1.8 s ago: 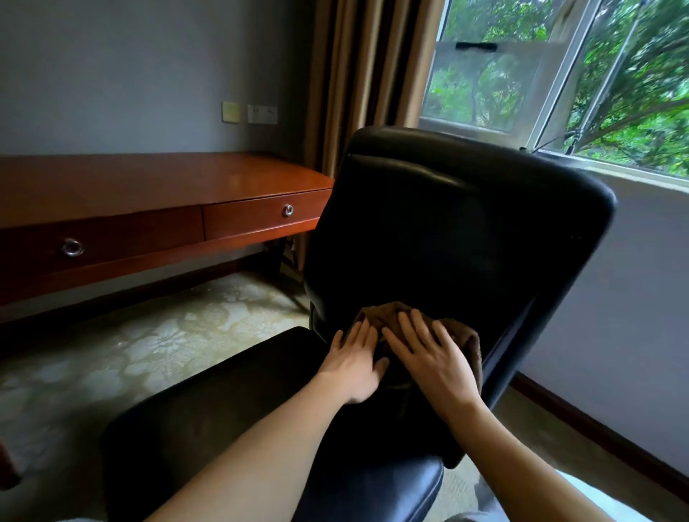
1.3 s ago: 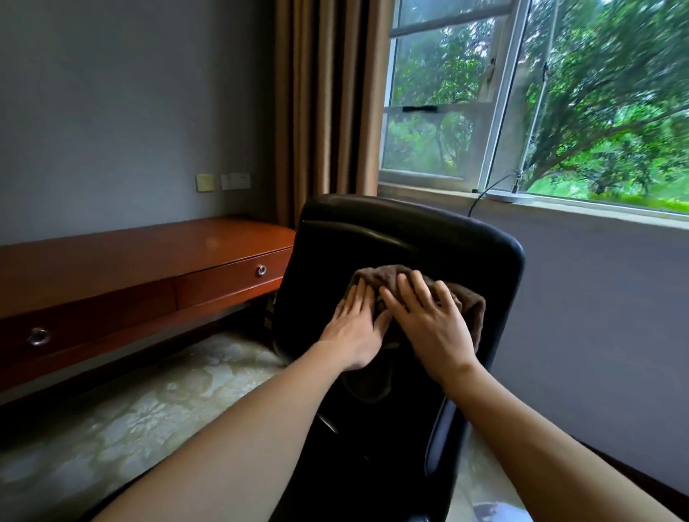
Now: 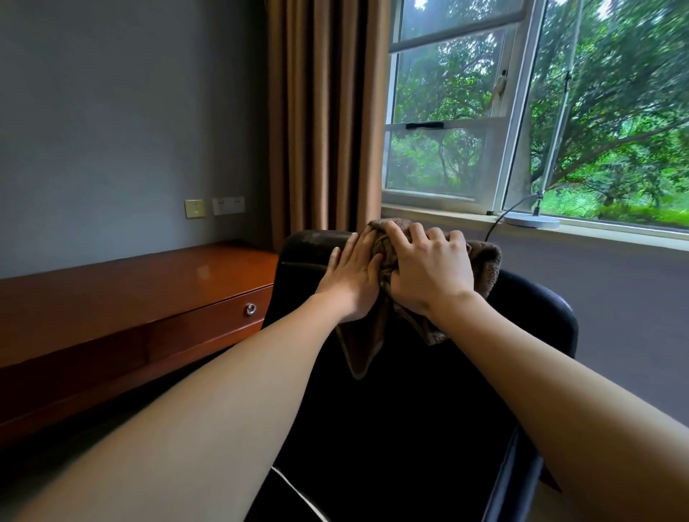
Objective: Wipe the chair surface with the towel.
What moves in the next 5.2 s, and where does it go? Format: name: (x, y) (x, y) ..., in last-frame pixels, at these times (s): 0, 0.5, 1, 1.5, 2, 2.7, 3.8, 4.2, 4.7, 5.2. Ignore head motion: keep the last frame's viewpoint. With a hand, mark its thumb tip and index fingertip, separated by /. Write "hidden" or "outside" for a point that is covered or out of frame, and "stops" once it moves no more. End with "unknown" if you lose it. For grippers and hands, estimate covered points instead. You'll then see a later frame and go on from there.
brown towel: (404, 280) (357, 265) (325, 261) (328, 262) (356, 272) (439, 315) (523, 379) (509, 407) (485, 445) (449, 401)
left hand: (375, 255)/(373, 229) (329, 257)/(332, 229) (303, 257)/(301, 228) (308, 261)/(308, 234) (338, 267)/(335, 239) (427, 297)/(407, 265) (530, 385)/(485, 321) (506, 418)/(464, 348) (468, 458)/(433, 387) (425, 381)/(415, 333)
right hand: (395, 268)/(391, 224) (334, 251)/(333, 218) (304, 249)/(303, 219) (307, 249)/(308, 218) (354, 261)/(339, 221) (448, 310)/(439, 250) (560, 397)/(553, 327) (546, 428)/(535, 363) (509, 468)/(497, 407) (463, 396)/(451, 344)

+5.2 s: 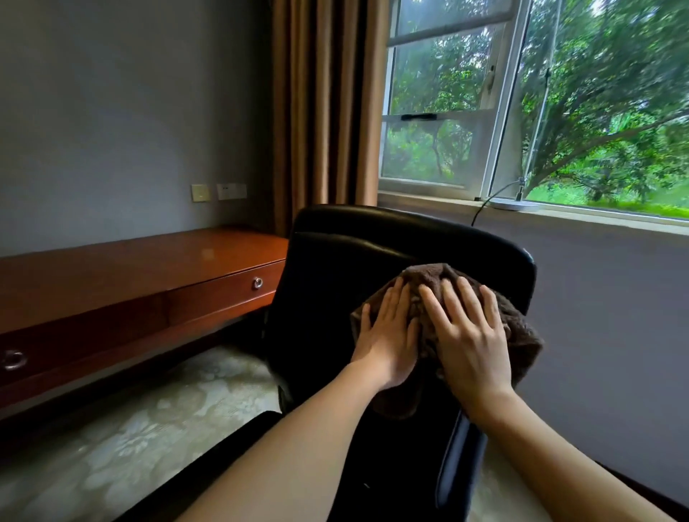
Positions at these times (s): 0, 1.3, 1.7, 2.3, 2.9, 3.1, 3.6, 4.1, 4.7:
brown towel: (434, 328) (418, 406) (401, 441) (374, 492) (310, 504) (289, 516) outside outside outside
left hand: (416, 315)/(408, 281) (388, 402)/(369, 362) unknown
right hand: (444, 322)/(435, 285) (408, 401)/(397, 374) (384, 444)/(376, 415) (363, 512)/(356, 483) (316, 502)/(315, 453) (293, 509)/(299, 452) outside outside outside/(299, 515)

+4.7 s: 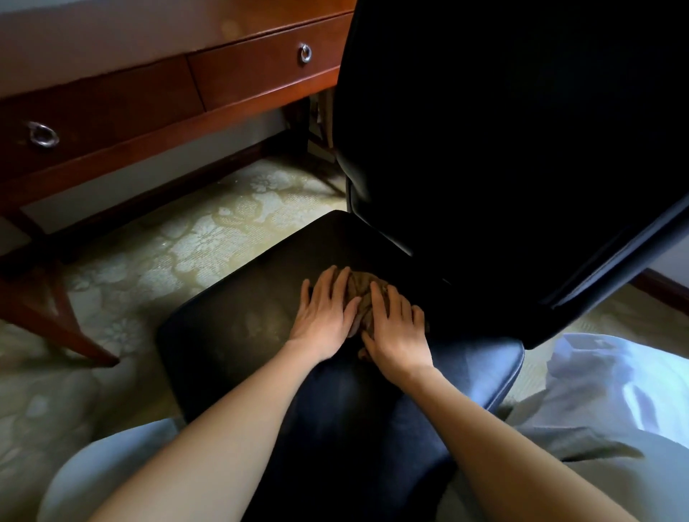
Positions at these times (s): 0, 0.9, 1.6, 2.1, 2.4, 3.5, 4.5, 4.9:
brown towel: (365, 307) (334, 224) (328, 269) (321, 339) (317, 382) outside (359, 425) (391, 377)
left hand: (356, 297)/(343, 267) (325, 217)/(316, 204) (312, 277)/(309, 258) (304, 357)/(297, 332) (298, 411)/(292, 380) outside (345, 432)/(341, 395) (388, 382)/(382, 352)
right hand: (365, 345)/(380, 298) (336, 241)/(345, 203) (333, 294)/(340, 258) (328, 376)/(339, 337) (322, 439)/(334, 393) outside (376, 466)/(385, 418) (416, 397)/(424, 368)

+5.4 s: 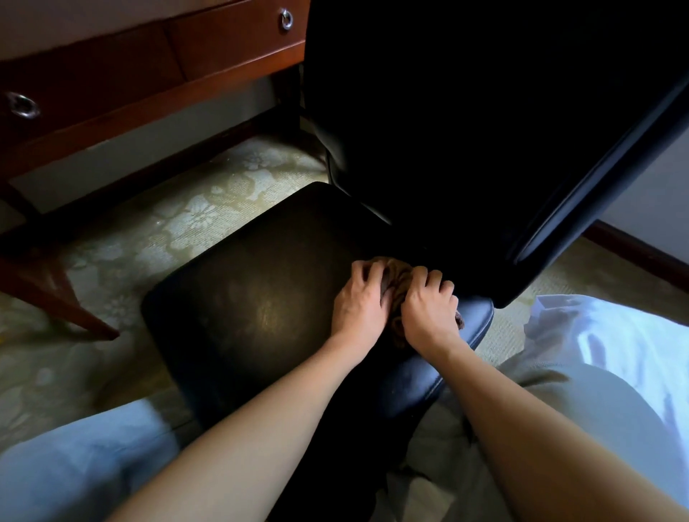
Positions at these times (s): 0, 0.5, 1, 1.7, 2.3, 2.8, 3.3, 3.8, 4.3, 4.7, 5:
brown towel: (396, 293) (392, 287) (350, 308) (322, 365) (312, 352) (309, 320) (314, 293) (334, 243) (365, 257) (433, 261) (477, 259)
black leather office chair: (415, 221) (415, 221) (415, 221) (415, 221) (416, 213) (420, 207) (431, 197) (448, 177) (439, 181) (431, 174) (423, 171)
left hand: (387, 290)/(380, 263) (380, 285)/(372, 268) (338, 309)/(334, 296) (316, 393)/(306, 357) (306, 373)/(297, 336) (304, 340)/(296, 307) (304, 309)/(299, 276) (323, 253)/(320, 226) (351, 268)/(355, 244) (420, 270)/(440, 247) (465, 270)/(495, 247)
right hand: (418, 304)/(423, 277) (405, 308)/(407, 279) (354, 339)/(358, 292) (312, 450)/(335, 354) (303, 425)/(328, 338) (296, 381)/(325, 311) (295, 345)/(327, 285) (314, 279)/(344, 235) (364, 296)/(382, 258) (429, 304)/(460, 271) (468, 294)/(510, 277)

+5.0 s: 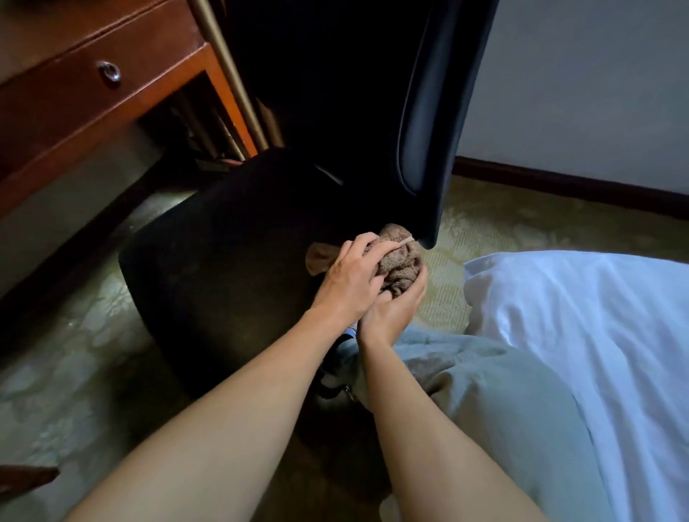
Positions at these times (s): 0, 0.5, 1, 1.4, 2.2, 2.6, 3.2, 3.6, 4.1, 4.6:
brown towel: (382, 260) (389, 264) (346, 302) (305, 340) (224, 378) (178, 398) (121, 414) (118, 409) (129, 411) (138, 415)
black leather office chair: (323, 178) (321, 186) (327, 199) (341, 201) (346, 211) (331, 220) (316, 233) (318, 229) (318, 234) (314, 236)
left hand: (374, 277)/(393, 243) (377, 276)/(399, 249) (328, 324)/(354, 293) (282, 363)/(313, 336) (185, 412)/(215, 374) (140, 440)/(164, 396) (132, 418)/(92, 408) (124, 408)/(82, 407) (106, 419)/(75, 412) (119, 410)/(90, 394)
right hand: (387, 298)/(421, 266) (390, 297)/(420, 276) (347, 338)/(380, 314) (299, 379)/(339, 354) (218, 424)/(254, 394) (177, 443)/(210, 409) (115, 453)/(151, 404) (160, 401)/(149, 377) (167, 372)/(163, 337) (187, 381)/(180, 346)

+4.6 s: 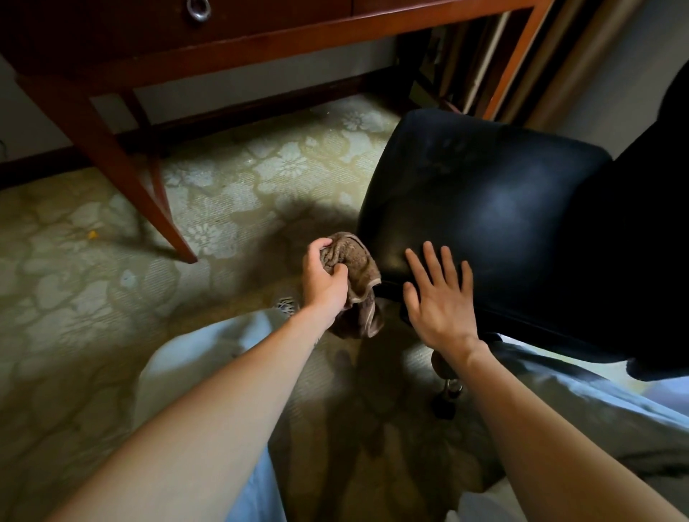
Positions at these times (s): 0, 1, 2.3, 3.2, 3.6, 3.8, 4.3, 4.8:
brown towel: (351, 280) (372, 262) (374, 251) (366, 257) (366, 272) (364, 277) (350, 266) (347, 281)
black leather office chair: (560, 237) (566, 207) (556, 190) (558, 189) (560, 185) (556, 180) (547, 180) (546, 175)
left hand: (339, 266)/(333, 239) (363, 246)/(368, 222) (364, 235)/(369, 211) (352, 242)/(360, 217) (350, 261)/(359, 231) (346, 265)/(356, 236) (333, 259)/(342, 230) (329, 267)/(339, 241)
right hand: (409, 284)/(412, 252) (397, 270)/(400, 242) (418, 265)/(420, 250) (400, 253)/(401, 225) (418, 271)/(410, 241) (426, 280)/(415, 247) (378, 252)/(386, 219) (394, 275)/(396, 239)

